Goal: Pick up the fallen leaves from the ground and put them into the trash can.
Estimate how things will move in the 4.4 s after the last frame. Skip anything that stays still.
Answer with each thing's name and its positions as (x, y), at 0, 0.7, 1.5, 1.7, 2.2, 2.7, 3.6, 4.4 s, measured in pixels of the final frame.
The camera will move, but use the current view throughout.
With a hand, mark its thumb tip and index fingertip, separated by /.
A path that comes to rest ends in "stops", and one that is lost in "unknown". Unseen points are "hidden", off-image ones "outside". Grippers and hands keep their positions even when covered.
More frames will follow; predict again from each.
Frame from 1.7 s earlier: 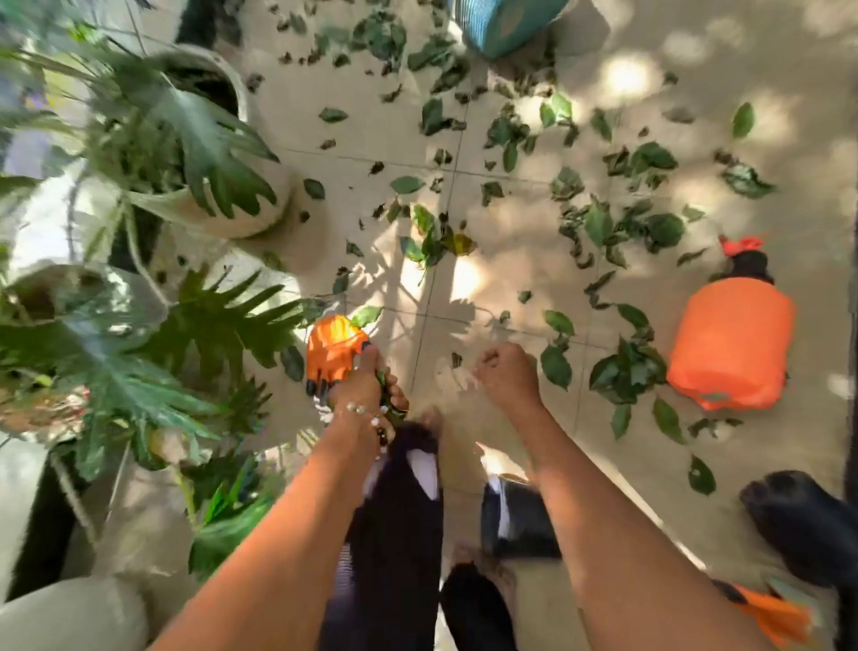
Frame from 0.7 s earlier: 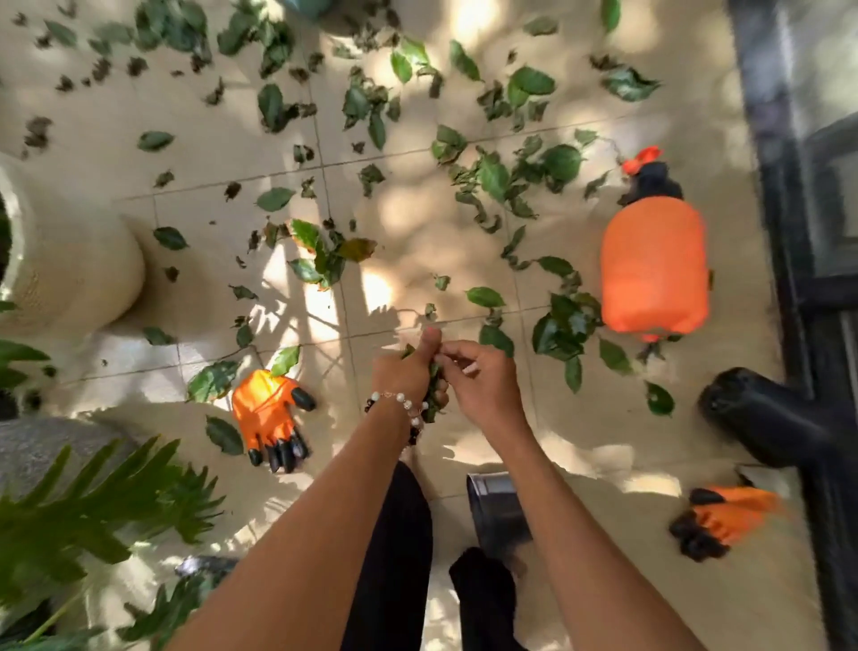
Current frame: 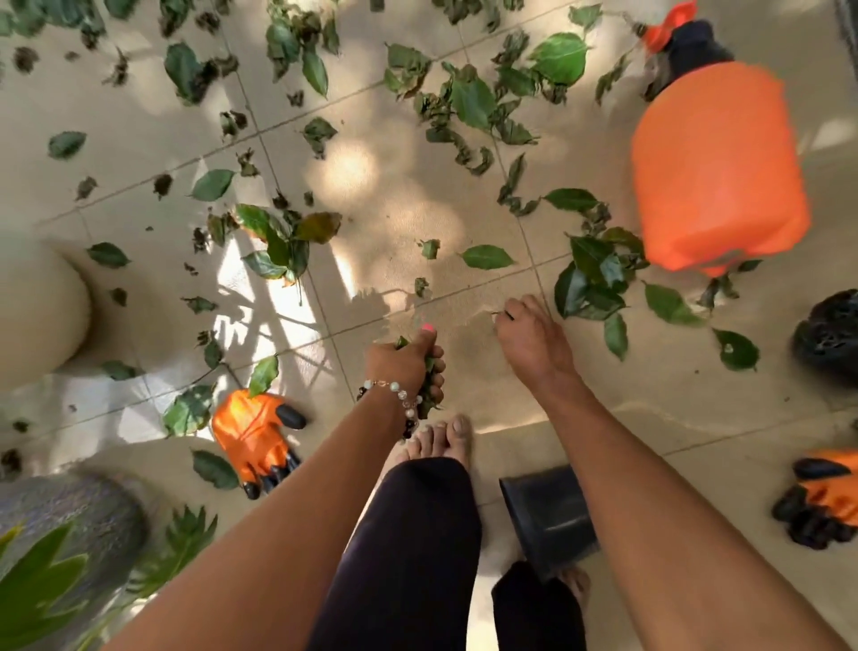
bunch of green leaves: (425, 381) (558, 453) (581, 413) (570, 387) (582, 366) (581, 371) (568, 410) hidden
round dark green leaf: (736, 349) (736, 349) (735, 342) (722, 337) hidden hidden hidden hidden
long green leaf: (670, 305) (670, 305) (670, 305) (670, 305) (670, 305) (670, 305) (684, 347) hidden
left hand: (431, 327)/(438, 357) (562, 346)/(562, 398) (588, 357)/(590, 384) (579, 334)/(580, 360) (585, 317)/(590, 342) (585, 320)/(594, 348) (564, 344)/(577, 380) unknown
right hand: (510, 332)/(505, 320) (598, 432)/(557, 430) (703, 369)/(736, 333) (729, 360)/(743, 337) (726, 278)/(734, 252) (713, 306)/(709, 288) (680, 356)/(687, 340) unknown

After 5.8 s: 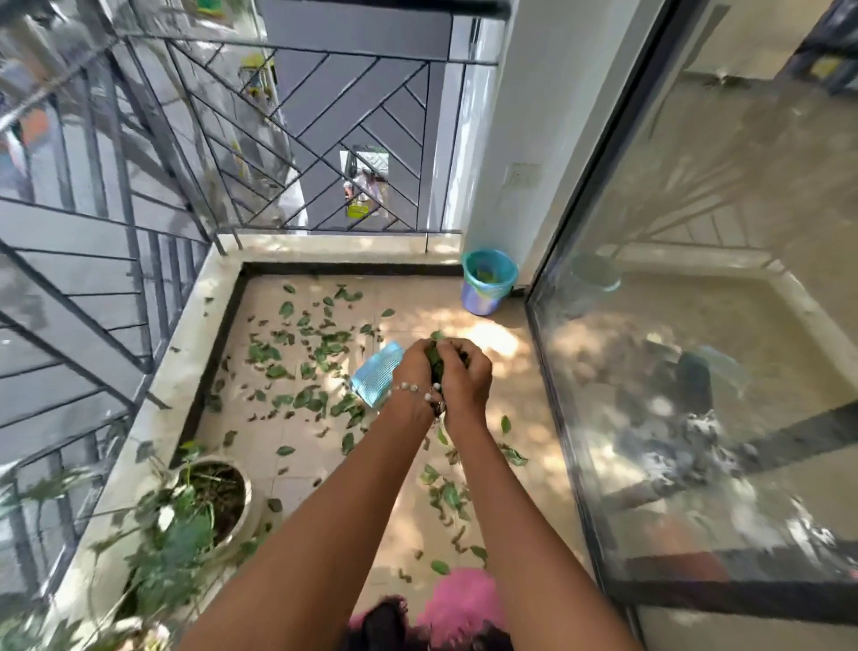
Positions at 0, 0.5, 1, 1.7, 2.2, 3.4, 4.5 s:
bunch of green leaves: (436, 360) (453, 283) (473, 218) (498, 213) (493, 264) (490, 274) (490, 274)
left hand: (431, 346)/(445, 351) (453, 265)/(459, 264) (474, 194)/(477, 204) (500, 187)/(502, 202) (487, 237)/(500, 247) (573, 237)/(570, 243) outside
right hand: (440, 342)/(437, 347) (462, 255)/(455, 265) (482, 187)/(478, 194) (506, 180)/(503, 180) (506, 246)/(501, 249) (586, 261)/(576, 269) outside

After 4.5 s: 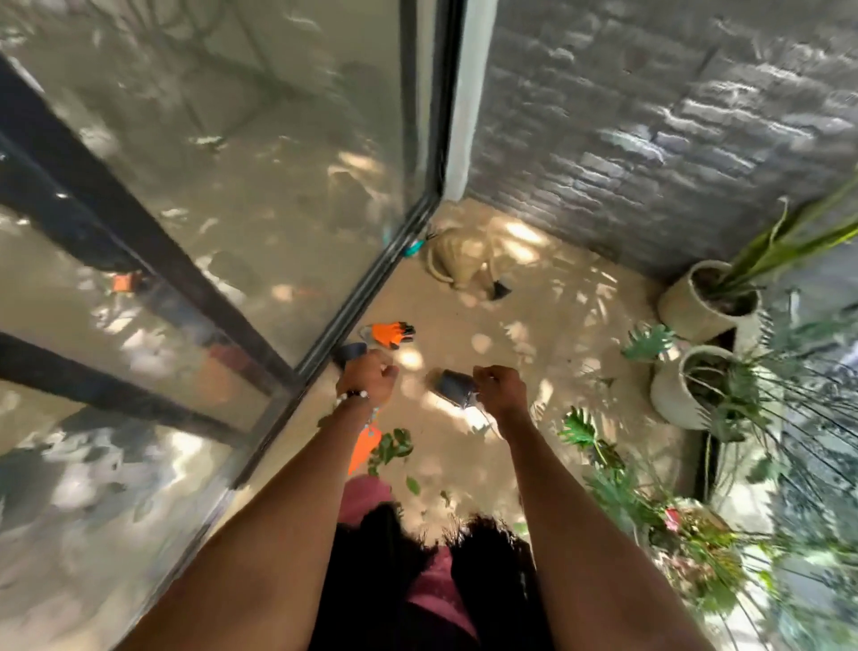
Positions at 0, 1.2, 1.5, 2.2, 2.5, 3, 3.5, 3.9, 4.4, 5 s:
narrow dark green leaf: (323, 421) (323, 421) (323, 421) (323, 421) (323, 421) (323, 421) (324, 426) (325, 449) hidden hidden
left hand: (391, 368)/(389, 367) (424, 225)/(411, 227) (424, 255)/(403, 264) (464, 364)/(455, 387) (417, 391)/(413, 406) (376, 441)/(378, 441) (362, 469)/(362, 468) (348, 464)/(349, 459) (375, 476)/(367, 470) (403, 496)/(394, 485)
right hand: (474, 372)/(470, 390) (469, 192)/(472, 202) (436, 195)/(442, 203) (442, 305)/(452, 305) (387, 337)/(394, 339) (333, 406)/(334, 408) (324, 420)/(324, 419) (328, 444)/(331, 441) (380, 463)/(379, 457) (411, 448)/(404, 458)

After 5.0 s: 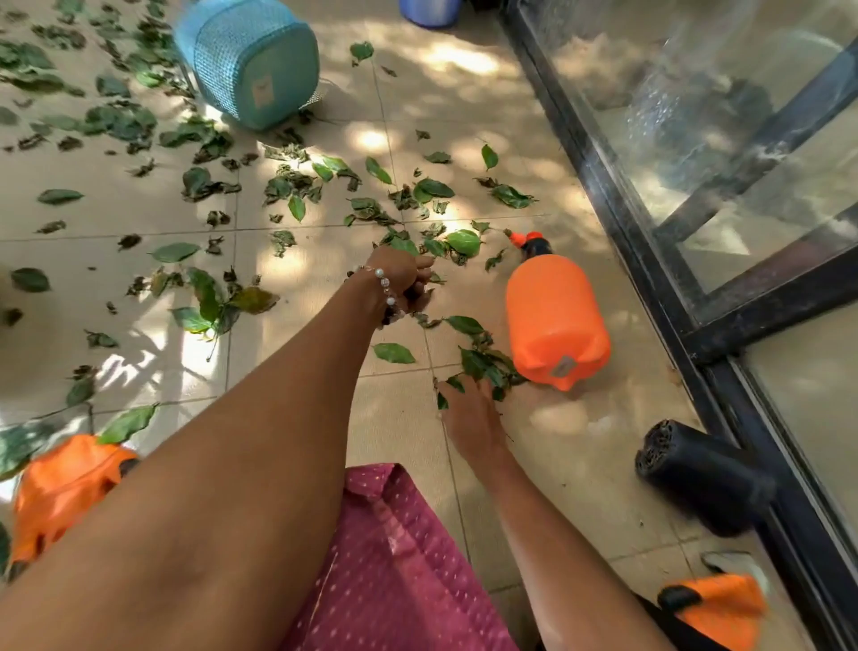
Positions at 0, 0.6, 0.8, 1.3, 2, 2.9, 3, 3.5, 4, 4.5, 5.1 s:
bunch of green and dried leaves: (416, 287) (461, 315) (437, 346) (409, 391) (409, 326) hidden hidden hidden (451, 371) (409, 360) (425, 368)
orange spray bottle: (555, 317) (555, 317) (555, 317) (555, 317) (555, 317) (555, 317) (557, 316) (576, 312) stops
pointed green leaf: (464, 325) (464, 325) (464, 325) (464, 325) (464, 325) (464, 325) (464, 325) (464, 325) (464, 325) (461, 326) (439, 329)
left hand: (402, 274)/(433, 269) (483, 262)/(458, 308) (442, 310)/(441, 336) (407, 368)/(425, 374) (395, 280)/(412, 300) (432, 334)/(431, 357) (429, 331)/(429, 355) (424, 333)/(439, 356) (438, 319)/(468, 344) (394, 325)/(413, 340) (405, 332)/(425, 341)
right hand: (444, 407)/(440, 382) (460, 330)/(478, 317) (445, 346)/(459, 337) (464, 420)/(460, 409) (420, 297)/(409, 298) (488, 425)/(494, 381) (483, 411)/(502, 373) (492, 383)/(486, 377) (459, 368)/(443, 367) (453, 367)/(456, 325) (440, 348)/(444, 332)

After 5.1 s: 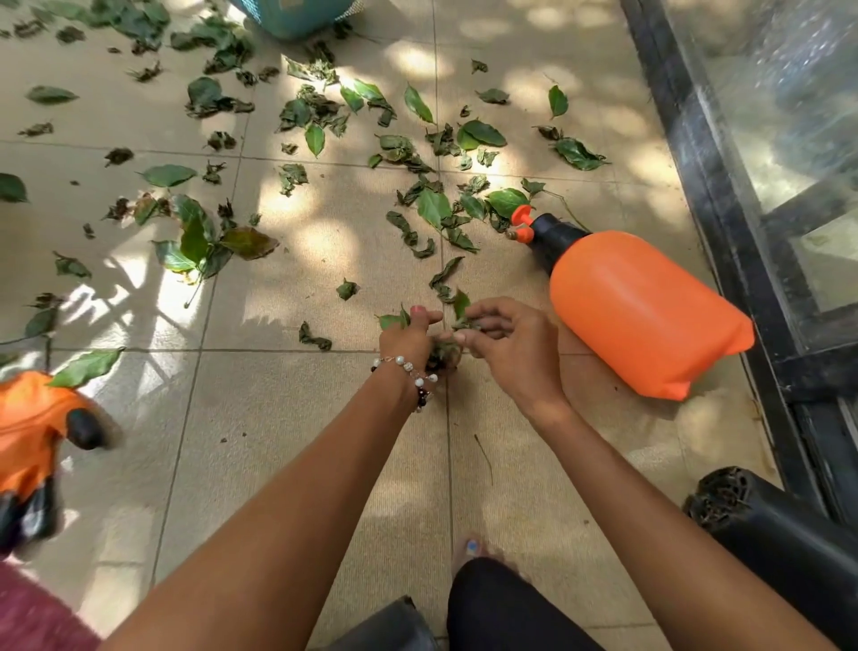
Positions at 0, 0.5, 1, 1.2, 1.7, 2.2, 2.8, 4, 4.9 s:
bunch of green and dried leaves: (436, 353) (409, 343) (420, 386) (436, 407) (430, 406) (395, 383) (286, 369) (266, 355) (375, 313)
oval bright green leaf: (391, 321) (391, 321) (391, 321) (391, 321) (391, 321) (391, 321) (369, 327) hidden hidden
left hand: (418, 305)/(441, 320) (397, 303)/(414, 328) (415, 310)/(422, 357) (449, 329)/(445, 372) (440, 347)/(435, 381) (385, 324)/(392, 358) (266, 331)/(276, 343) (246, 316)/(272, 332) (353, 264)/(379, 290)
right hand: (457, 332)/(465, 313) (467, 330)/(469, 321) (471, 388)/(472, 396) (490, 450)/(493, 455) (474, 429)/(488, 451) (424, 332)/(415, 326) (349, 307)/(335, 270) (340, 354)/(332, 349) (406, 254)/(393, 235)

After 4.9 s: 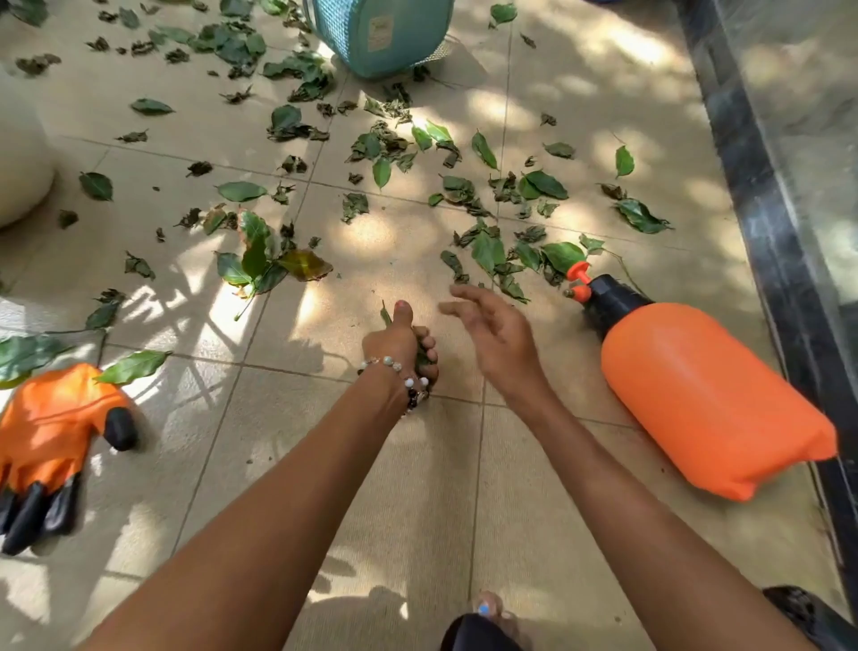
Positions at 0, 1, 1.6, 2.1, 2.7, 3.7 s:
bunch of green and dried leaves: (420, 354) (408, 324) (399, 324) (258, 270) hidden (125, 338)
left hand: (405, 302)/(427, 331) (412, 283)/(417, 307) (381, 273)/(403, 306) (183, 194)/(260, 216) outside/(31, 377) (81, 294)/(122, 302)
right hand: (462, 302)/(451, 280) (473, 285)/(453, 255) (393, 294)/(397, 273) (199, 236)/(167, 214) (161, 362)/(151, 341) (97, 315)/(93, 327)

